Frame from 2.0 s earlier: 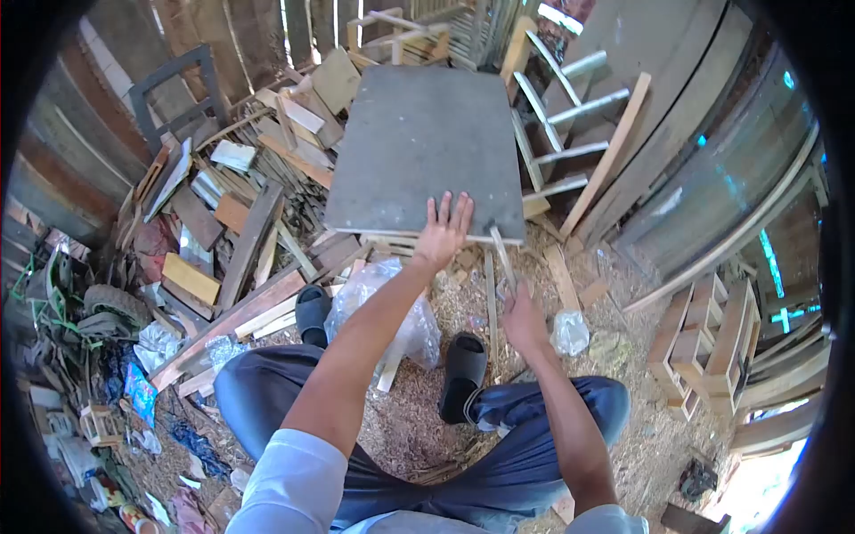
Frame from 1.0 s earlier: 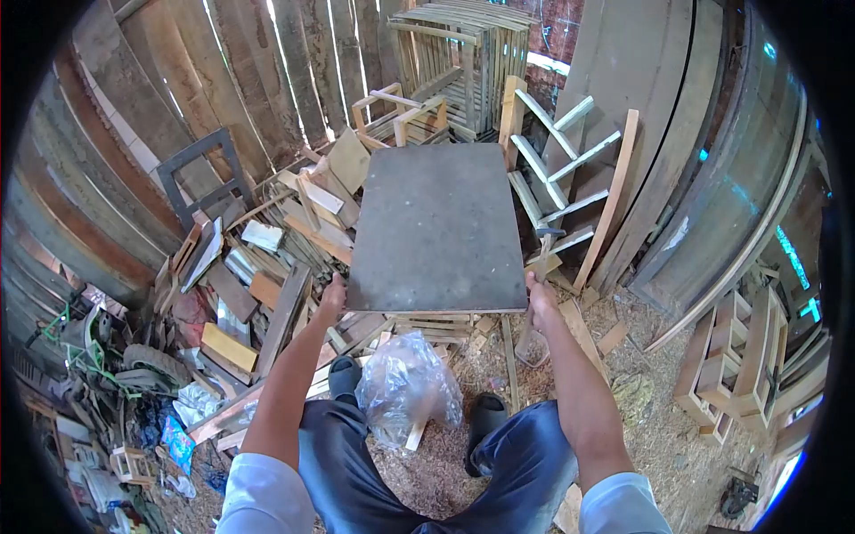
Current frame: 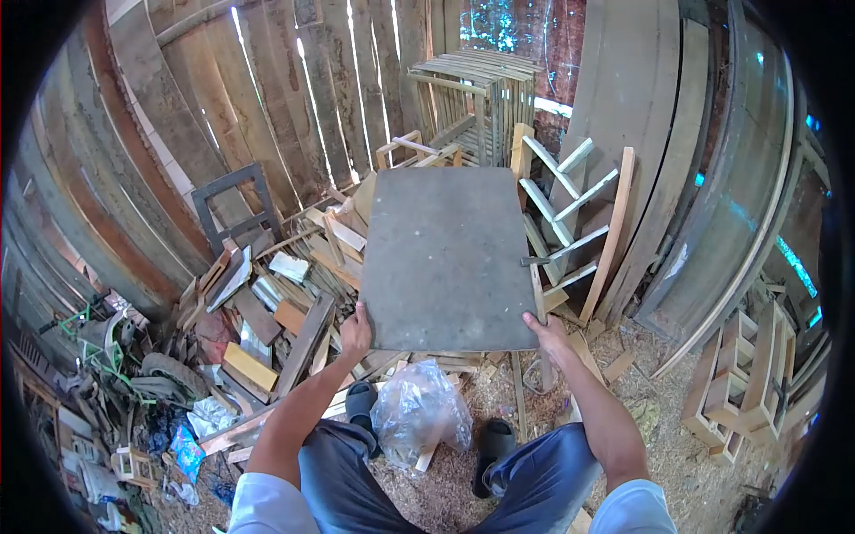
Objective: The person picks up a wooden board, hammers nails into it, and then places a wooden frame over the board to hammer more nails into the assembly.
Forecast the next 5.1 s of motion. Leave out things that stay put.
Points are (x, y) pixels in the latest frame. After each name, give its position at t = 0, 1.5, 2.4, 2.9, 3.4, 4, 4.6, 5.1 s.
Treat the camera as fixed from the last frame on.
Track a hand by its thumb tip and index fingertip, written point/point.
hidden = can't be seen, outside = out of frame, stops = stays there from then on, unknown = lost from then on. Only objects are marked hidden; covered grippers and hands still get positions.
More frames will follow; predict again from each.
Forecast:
gray rectangular wooden board: (446, 256) (462, 290) stops
wooden-handled hammer: (537, 291) (508, 291) (460, 304) (465, 311) (475, 304) (490, 300) stops
left hand: (363, 300)/(364, 320) (449, 336)/(437, 303) (446, 342)/(425, 295) (446, 343)/(417, 296) (445, 342)/(417, 296) (442, 313)/(436, 290) (457, 291)/(455, 290) (461, 280)/(458, 278)
right hand: (524, 314)/(529, 318) (510, 315)/(525, 315) (478, 326)/(485, 318) (486, 328)/(490, 323) (494, 320)/(498, 311) (501, 325)/(508, 318) (497, 330)/(503, 325) (496, 332)/(502, 327)

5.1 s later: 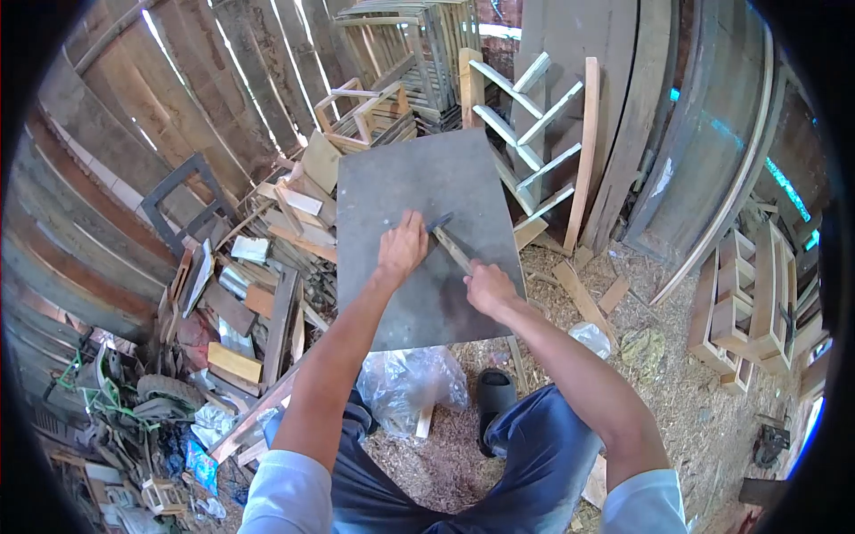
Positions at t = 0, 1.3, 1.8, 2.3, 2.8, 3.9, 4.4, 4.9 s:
wooden-handled hammer: (453, 248) (523, 232) (525, 249) (530, 258) (530, 247) (501, 277) (533, 245) (531, 251)
left hand: (417, 225)/(414, 223) (329, 287)/(326, 284) (334, 296)/(331, 292) (392, 262)/(389, 259) (492, 225)/(492, 224) (479, 248)/(479, 243) (482, 254)/(482, 248) (483, 254)/(484, 248)
right hand: (468, 277)/(474, 270) (521, 267)/(533, 267) (512, 285)/(521, 282) (509, 286)/(521, 287) (514, 280)/(522, 279) (479, 302)/(484, 298) (527, 267)/(533, 273) (543, 279)/(550, 272)

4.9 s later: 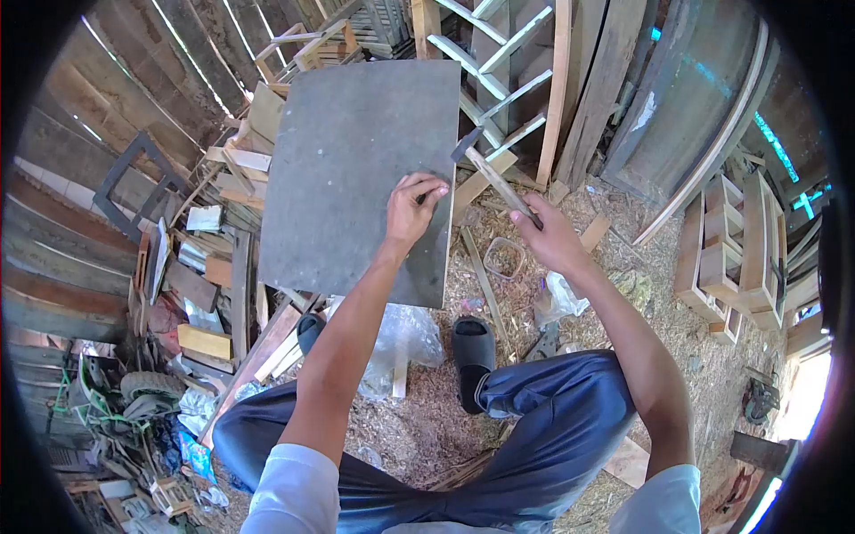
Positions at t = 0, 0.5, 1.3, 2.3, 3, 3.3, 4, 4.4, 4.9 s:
gray rectangular wooden board: (361, 179) (361, 179) (361, 179) (356, 181) (370, 183) (385, 194) (386, 188) (382, 176) (392, 187)
wooden-handled hammer: (498, 183) (510, 179) (460, 179) (466, 184) (478, 177) (506, 192) (505, 178) (509, 156) (505, 166)
left hand: (442, 191)/(443, 184) (444, 193)/(442, 187) (412, 182)/(408, 172) (365, 182)/(364, 175) (254, 216)/(254, 217) (278, 265)/(279, 266) (295, 259)/(294, 262) (286, 250)/(289, 252) (300, 232)/(298, 231)
right hand: (516, 216)/(523, 208) (519, 207)/(526, 208) (476, 205)/(485, 205) (434, 211)/(446, 198) (451, 210)/(463, 193) (487, 227)/(490, 208) (487, 218)/(495, 198) (484, 192)/(491, 176) (480, 186)/(494, 181)

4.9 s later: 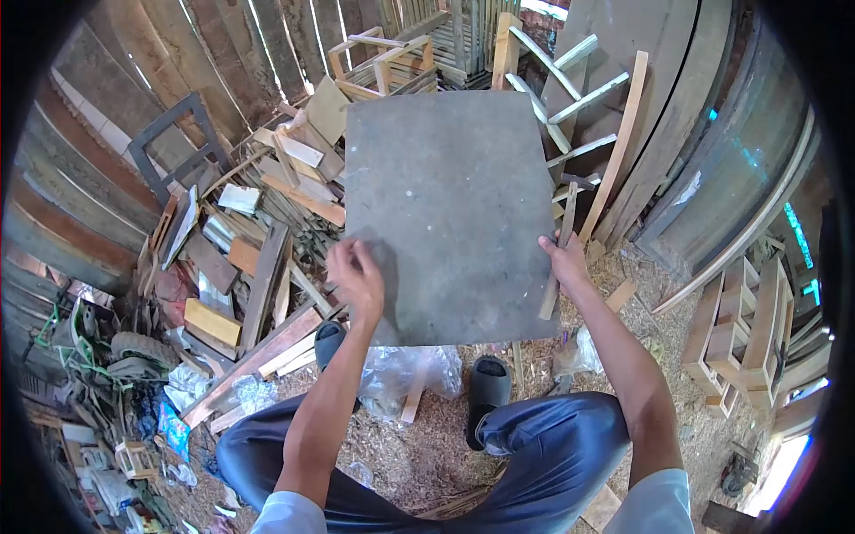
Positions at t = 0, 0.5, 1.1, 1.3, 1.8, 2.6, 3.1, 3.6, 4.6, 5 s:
wooden-handled hammer: (566, 223) (566, 220) (566, 218) (566, 219) (565, 219) (485, 217) (478, 219) (474, 213) (470, 221) (472, 221)
left hand: (360, 243)/(356, 241) (444, 203)/(441, 198) stops
right hand: (541, 237)/(552, 235) (541, 238)/(554, 235) (542, 239)/(555, 236) (542, 239)/(556, 236) (541, 239)/(555, 237) (507, 248)/(516, 244) (494, 253)/(505, 251) stops

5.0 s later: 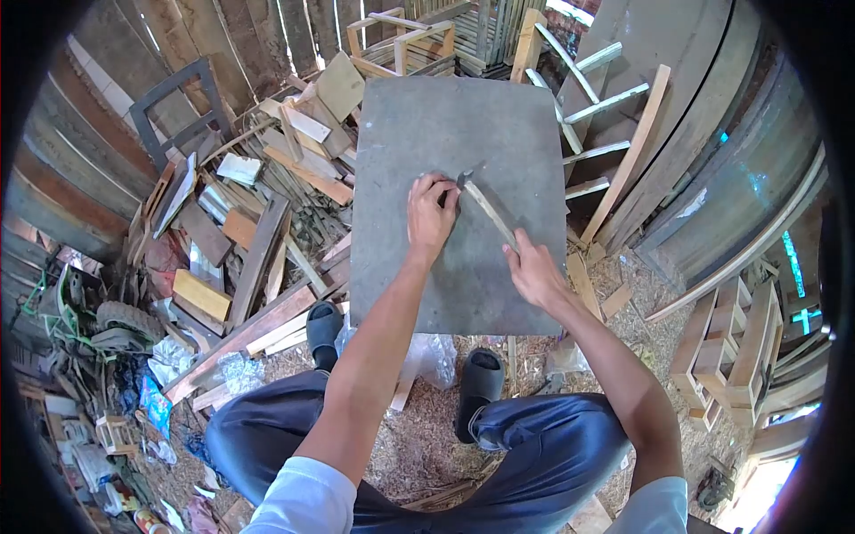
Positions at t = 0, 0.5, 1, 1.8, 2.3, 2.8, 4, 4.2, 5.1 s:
wooden-handled hammer: (488, 210) (490, 205) (484, 208) (491, 202) (488, 203) (486, 196) (489, 188) (482, 207) (492, 188)
left hand: (456, 191)/(451, 187) (456, 188)/(453, 185) (455, 189)/(449, 186) (457, 190)/(455, 186) (457, 191)/(455, 187) (443, 191)/(445, 182) (440, 197)/(436, 175) unknown

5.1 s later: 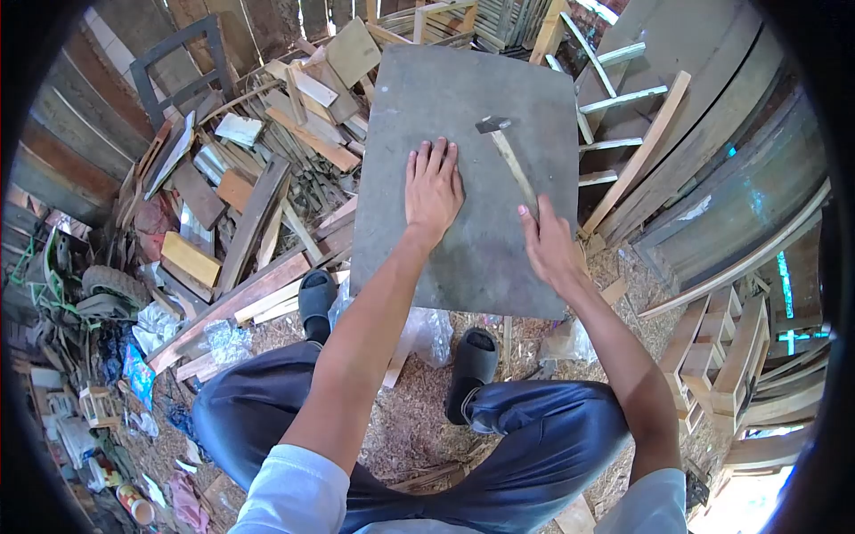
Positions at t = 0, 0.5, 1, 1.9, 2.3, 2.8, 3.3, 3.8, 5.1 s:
gray rectangular wooden board: (469, 175) (469, 175) (469, 175) (469, 175) (469, 175) (469, 175) (469, 175) (472, 172) (442, 70)
wooden-handled hammer: (513, 164) (502, 186) (514, 160) (497, 188) (506, 181) (501, 185) (532, 177) (584, 227) (655, 168)
right hand: (522, 213)/(534, 215) (524, 215)/(535, 219) (525, 210)/(535, 215) (519, 219)/(529, 221) (524, 214)/(534, 218) (520, 218)/(529, 220) (548, 216)/(557, 214) (571, 221)/(555, 227) (633, 167)/(628, 149)

